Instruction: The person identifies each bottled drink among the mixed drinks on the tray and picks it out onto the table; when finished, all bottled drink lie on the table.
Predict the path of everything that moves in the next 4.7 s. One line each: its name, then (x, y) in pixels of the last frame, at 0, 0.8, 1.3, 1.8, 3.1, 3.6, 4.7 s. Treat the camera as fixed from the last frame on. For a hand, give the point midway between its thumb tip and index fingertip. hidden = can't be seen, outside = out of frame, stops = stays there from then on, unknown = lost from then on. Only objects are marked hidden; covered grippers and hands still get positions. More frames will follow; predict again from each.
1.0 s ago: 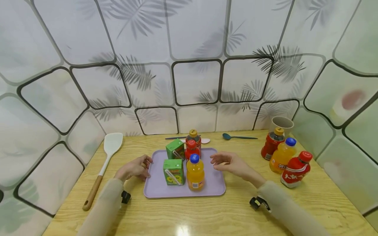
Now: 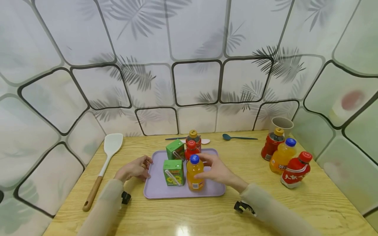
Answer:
orange juice bottle with blue cap: (196, 174) (201, 173) (209, 167) (218, 162) (242, 154) (249, 150) (254, 146)
right hand: (193, 165) (199, 164) (208, 158) (217, 152) (243, 142) (250, 138) (255, 136)

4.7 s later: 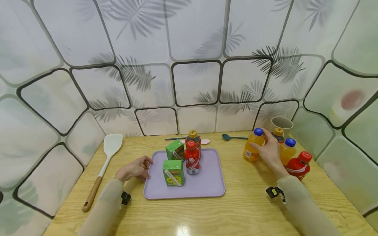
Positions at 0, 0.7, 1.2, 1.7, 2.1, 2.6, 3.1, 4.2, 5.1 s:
right hand: (255, 136) (257, 134) (261, 132) (261, 132) (261, 132) (259, 131) (241, 140) (210, 158) (195, 152)

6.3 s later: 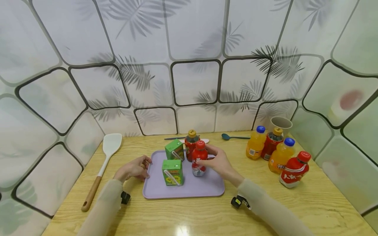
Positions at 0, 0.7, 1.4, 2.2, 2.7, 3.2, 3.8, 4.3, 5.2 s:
red and white bottle with red cap: (200, 159) (218, 153) (235, 153) (251, 154) (258, 156) (260, 155) (260, 154) (262, 154) (264, 154)
right hand: (199, 152) (219, 145) (236, 145) (253, 146) (259, 147) (263, 147) (262, 143) (265, 144) (268, 144)

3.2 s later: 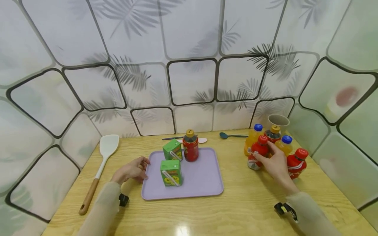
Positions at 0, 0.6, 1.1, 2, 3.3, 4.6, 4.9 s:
right hand: (261, 145) (260, 141) (263, 142) (266, 142) (259, 140) (215, 155) (212, 157)

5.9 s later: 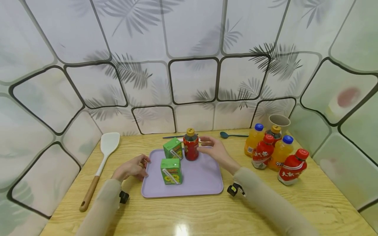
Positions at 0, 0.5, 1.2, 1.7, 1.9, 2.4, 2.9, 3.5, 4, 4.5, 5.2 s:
red-labeled tea bottle with yellow cap: (191, 144) (191, 145) (192, 146) (198, 148) (204, 150) (218, 152) (228, 154) (239, 156) (243, 159) (250, 162) (260, 165)
right hand: (198, 143) (191, 137) (191, 138) (198, 140) (204, 142) (218, 143) (228, 144) (240, 147) (245, 149) (253, 152) (264, 156)

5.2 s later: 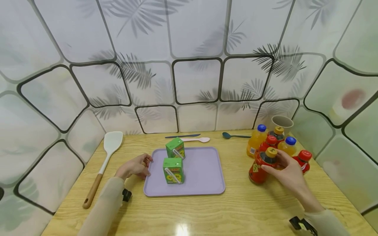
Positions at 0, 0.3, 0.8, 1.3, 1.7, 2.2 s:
red-labeled tea bottle with yellow cap: (263, 166) (267, 167) (271, 169) (271, 168) (274, 168) (277, 168)
right hand: (266, 156) (269, 157) (271, 159) (274, 157) (277, 156) (281, 155)

